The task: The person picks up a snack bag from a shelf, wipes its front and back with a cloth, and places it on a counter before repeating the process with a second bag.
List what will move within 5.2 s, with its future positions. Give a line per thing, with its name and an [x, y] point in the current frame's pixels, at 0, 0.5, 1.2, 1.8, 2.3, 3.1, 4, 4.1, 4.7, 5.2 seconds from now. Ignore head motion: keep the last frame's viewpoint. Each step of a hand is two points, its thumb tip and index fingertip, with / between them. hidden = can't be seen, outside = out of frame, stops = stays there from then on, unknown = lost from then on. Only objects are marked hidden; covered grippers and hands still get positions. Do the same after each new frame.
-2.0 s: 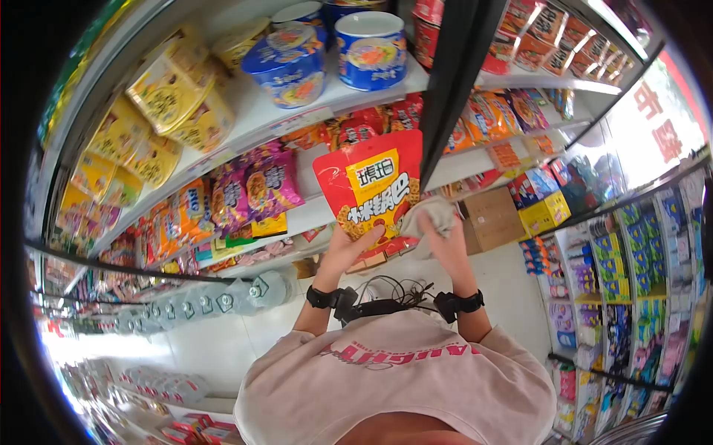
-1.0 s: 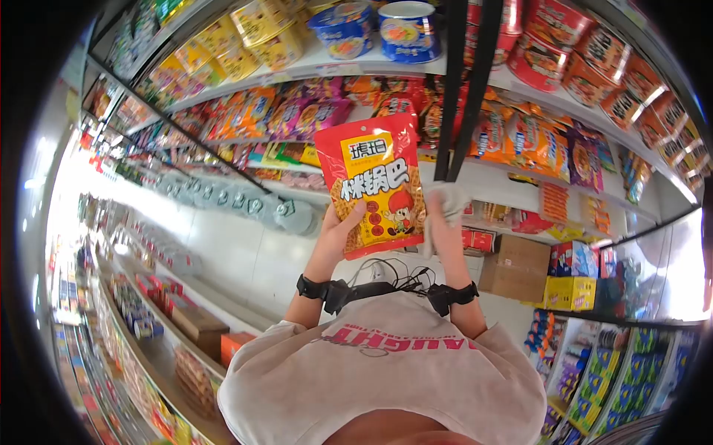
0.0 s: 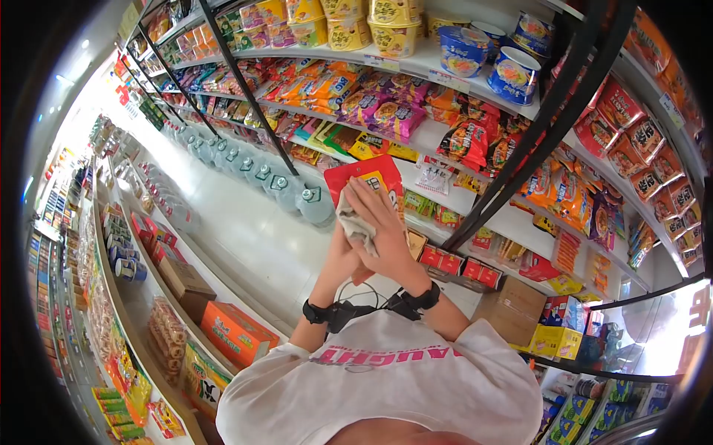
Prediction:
red and yellow snack bag: [373, 200] [316, 234] [269, 222] [270, 205] [333, 212] [404, 236] [329, 205] [322, 209] [271, 217] [312, 216]
grey wiping cloth: [355, 222] [315, 198] [263, 262] [285, 237] [385, 241] [454, 225] [361, 238] [319, 260] [277, 257] [371, 228]
left hand: [366, 238]/[351, 198] [318, 253]/[317, 220] [248, 228]/[267, 219] [247, 216]/[269, 198] [300, 208]/[324, 200] [375, 213]/[392, 217] [338, 232]/[315, 200] [313, 232]/[316, 213] [242, 227]/[266, 211] [275, 211]/[296, 197]
right hand: [350, 229]/[348, 200] [311, 207]/[315, 185] [266, 265]/[256, 238] [281, 243]/[282, 213] [370, 229]/[380, 218] [444, 212]/[446, 198] [350, 251]/[349, 211] [318, 267]/[306, 227] [277, 262]/[270, 236] [364, 206]/[367, 211]

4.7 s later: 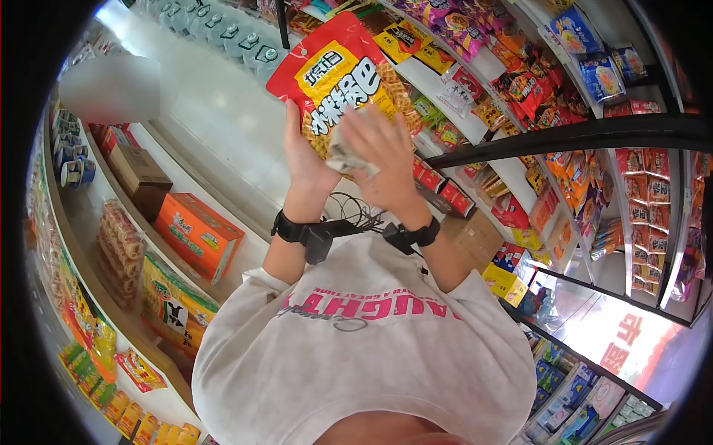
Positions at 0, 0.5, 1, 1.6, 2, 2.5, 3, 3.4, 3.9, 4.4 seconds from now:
red and yellow snack bag: [343, 96] [386, 105] [435, 105] [456, 157] [428, 115] [342, 126] [251, 143] [249, 121] [257, 54] [255, 98]
grey wiping cloth: [349, 157] [459, 148] [516, 147] [519, 120] [454, 140] [289, 158] [226, 196] [286, 63] [317, 51] [333, 72]
left hand: [289, 100]/[331, 84] [353, 88]/[391, 80] [481, 140]/[468, 112] [502, 184]/[500, 150] [443, 174]/[437, 148] [336, 182]/[327, 151] [204, 177]/[229, 152] [180, 143]/[209, 111] [311, 51]/[278, 39] [241, 67]/[261, 60]
right hand: [347, 164]/[344, 124] [472, 125]/[451, 125] [527, 141]/[519, 130] [521, 123]/[512, 107] [452, 147]/[445, 115] [280, 161]/[264, 141] [228, 201]/[211, 181] [279, 73]/[271, 70] [319, 66]/[308, 31] [298, 31]/[279, 54]

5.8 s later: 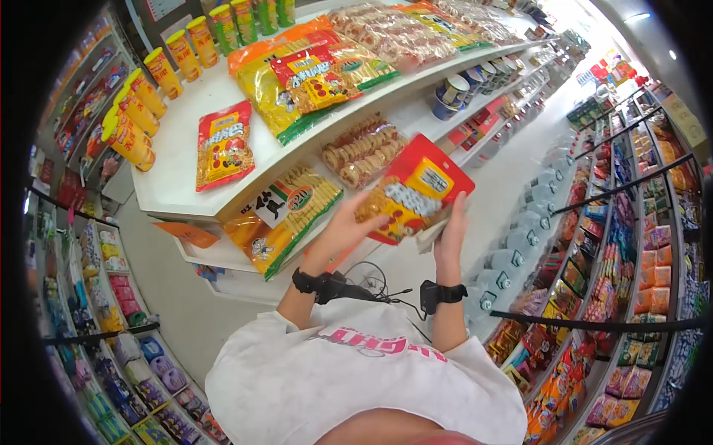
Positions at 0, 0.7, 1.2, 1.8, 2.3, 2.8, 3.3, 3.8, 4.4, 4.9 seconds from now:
red and yellow snack bag: [412, 194] [302, 77] [305, 78] [305, 78] hidden hidden hidden hidden hidden hidden
grey wiping cloth: [432, 234] [385, 96] [339, 89] [465, 250] [464, 415] outside outside outside outside outside
left hand: [381, 217]/[377, 197] [342, 125]/[333, 102] [340, 120]/[327, 96] [347, 129]/[338, 100] [450, 253]/[450, 239] outside outside outside outside outside
right hand: [454, 197]/[446, 192] [393, 81]/[390, 80] [340, 96]/[343, 77] [483, 247]/[478, 240] [471, 423]/[474, 415] outside outside outside outside outside

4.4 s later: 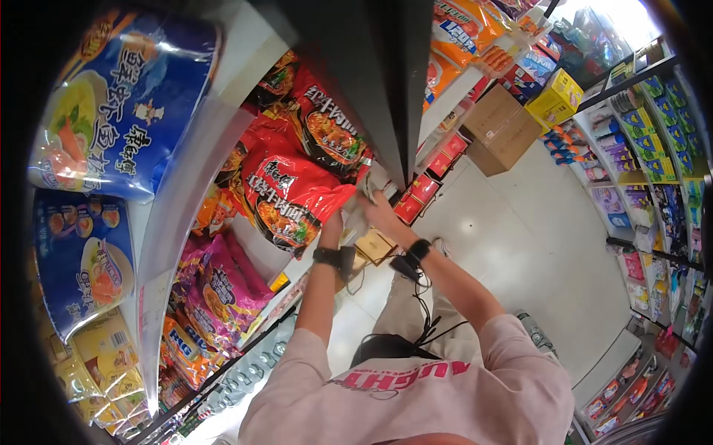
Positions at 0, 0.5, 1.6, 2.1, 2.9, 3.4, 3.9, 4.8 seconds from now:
grey wiping cloth: [369, 187] [480, 217] [336, 427] [308, 435] [380, 438] outside outside [412, 415]
red and yellow snack bag: hidden [383, 231] outside outside outside outside outside outside
left hand: [337, 195]/[338, 193] [370, 247]/[376, 240] outside outside outside outside outside outside
right hand: [359, 194]/[360, 195] [471, 226]/[467, 220] [333, 440]/[326, 420] outside/[303, 424] outside/[339, 419] outside outside/[332, 444] [386, 433]/[386, 406]

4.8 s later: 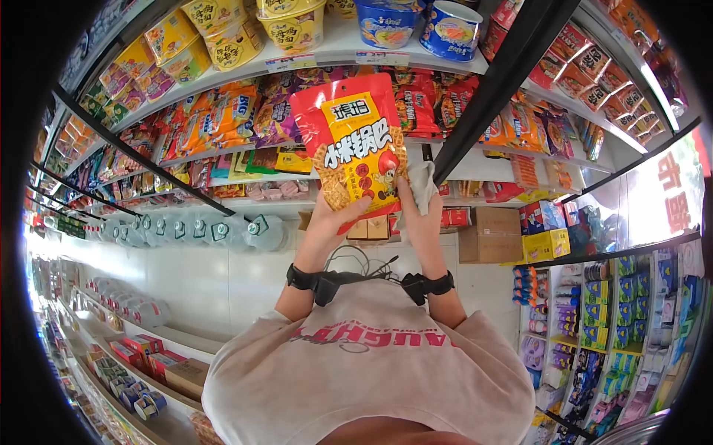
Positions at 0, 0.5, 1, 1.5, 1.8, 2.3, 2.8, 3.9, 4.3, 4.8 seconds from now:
grey wiping cloth: [421, 186] [371, 193] [383, 166] [409, 155] [357, 201] [424, 209] [425, 202] [439, 190] [404, 193] [336, 215]
red and yellow snack bag: [356, 148] [378, 144] [378, 146] [383, 159] [353, 143] [371, 150] [382, 163] [411, 211] [396, 241] [290, 259]
left hand: [367, 201]/[356, 165] [373, 213]/[358, 166] [387, 221]/[375, 170] [386, 213]/[375, 170] [335, 179]/[342, 163] [350, 174]/[350, 154] [389, 181]/[379, 159] [415, 216]/[408, 194] [394, 235]/[389, 209] [274, 277]/[278, 266]
right hand: [402, 183]/[405, 180] [367, 205]/[374, 162] [382, 180]/[383, 142] [403, 162]/[408, 131] [364, 216]/[360, 180] [418, 195]/[412, 188] [418, 197]/[424, 194] [438, 191]/[427, 167] [400, 193]/[397, 174] [308, 212]/[308, 195]

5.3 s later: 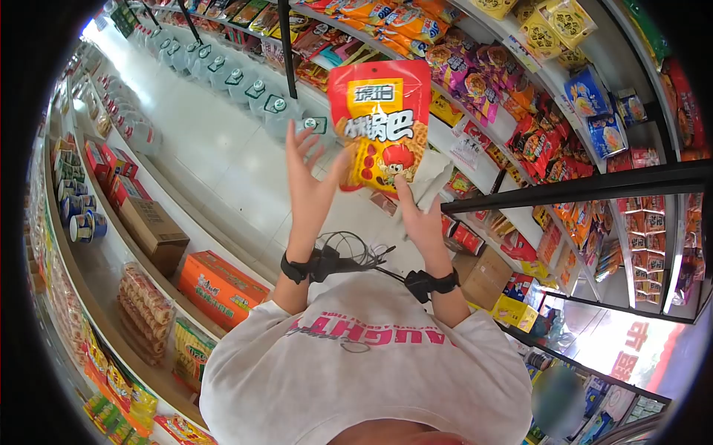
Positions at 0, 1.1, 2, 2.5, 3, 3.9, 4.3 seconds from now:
grey wiping cloth: [429, 180] [473, 204] [440, 181] [447, 172] [509, 183] [463, 172] [327, 211]
red and yellow snack bag: [380, 126] [437, 165] [371, 150] [389, 160] [463, 181] [429, 196] [304, 246]
left hand: [347, 155]/[298, 123] [423, 160]/[445, 149] [367, 163]/[363, 148] [373, 181]/[372, 161] [445, 205]/[438, 179] [435, 224]/[422, 202] [320, 261]/[306, 242]
right hand: [397, 184]/[399, 169] [470, 194]/[464, 184] [466, 156]/[440, 155] [429, 159]/[420, 151] [508, 175]/[498, 154] [463, 160]/[455, 148] [310, 218]/[309, 185]

